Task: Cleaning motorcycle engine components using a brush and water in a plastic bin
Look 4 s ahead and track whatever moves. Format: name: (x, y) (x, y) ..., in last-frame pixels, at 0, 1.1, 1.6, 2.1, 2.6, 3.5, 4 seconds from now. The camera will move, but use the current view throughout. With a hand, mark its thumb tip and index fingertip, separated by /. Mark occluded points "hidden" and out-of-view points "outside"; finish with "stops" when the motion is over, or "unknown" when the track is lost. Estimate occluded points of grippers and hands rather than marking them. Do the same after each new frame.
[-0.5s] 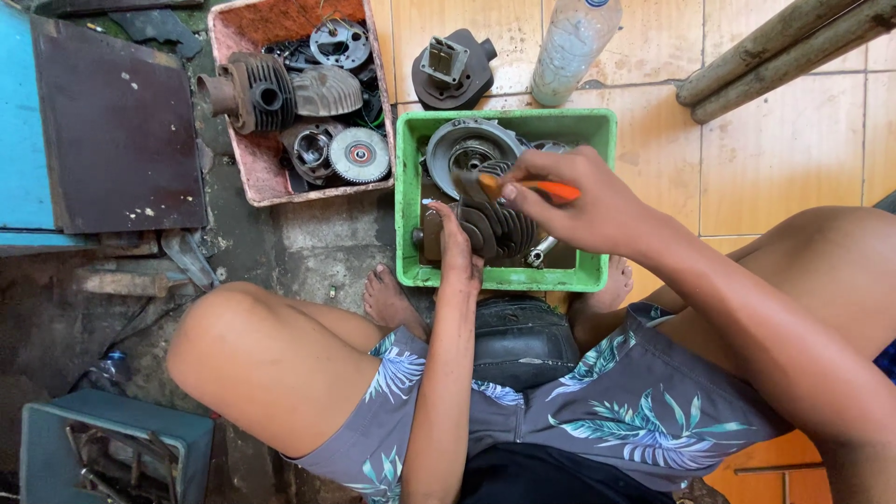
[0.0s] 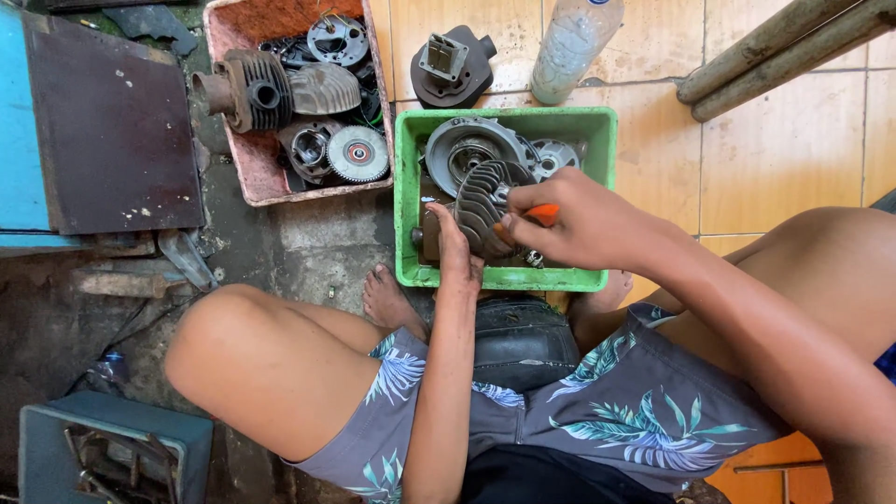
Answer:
finned metal cylinder head: (490, 207) (461, 208) (460, 221) (463, 210) (463, 215) (471, 212) (473, 210)
orange-handled brush: (529, 210) (577, 146) (563, 177) (560, 194) (585, 214) (573, 238) (564, 230)
left hand: (421, 197)/(476, 205) (402, 216)/(451, 198) (415, 221)/(456, 200) (409, 238)/(438, 217) (414, 232)/(443, 204) (424, 226)/(449, 201) (425, 210)/(456, 189)
right hand: (513, 224)/(521, 235) (580, 136)/(564, 155) (547, 178)/(543, 184) (542, 215)/(537, 196) (574, 229)/(567, 216) (568, 258)/(550, 241) (559, 242)/(542, 234)

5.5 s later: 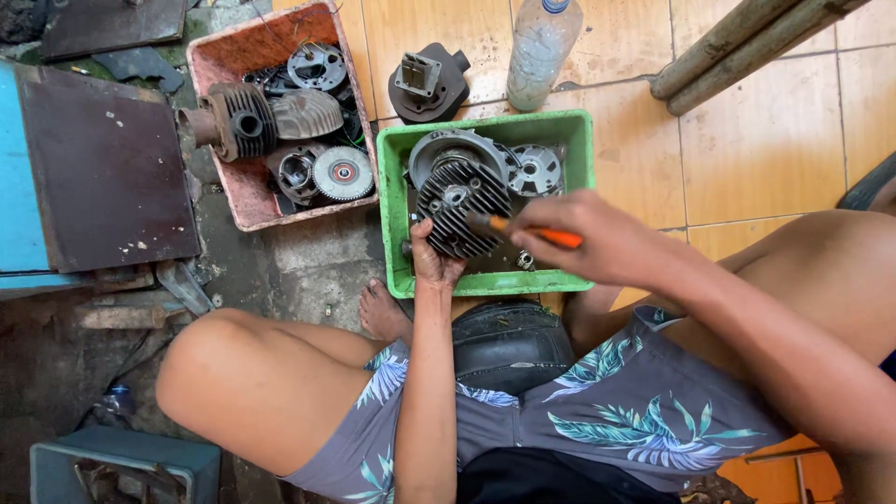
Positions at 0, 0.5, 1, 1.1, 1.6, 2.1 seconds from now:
orange-handled brush: (522, 230) (545, 189) (531, 234) (545, 223) (533, 216) (530, 225)
right hand: (515, 239)/(513, 247) (534, 199)/(548, 203) (528, 243)/(535, 252) (539, 234)/(538, 236) (526, 225)/(535, 230) (527, 234)/(543, 242)

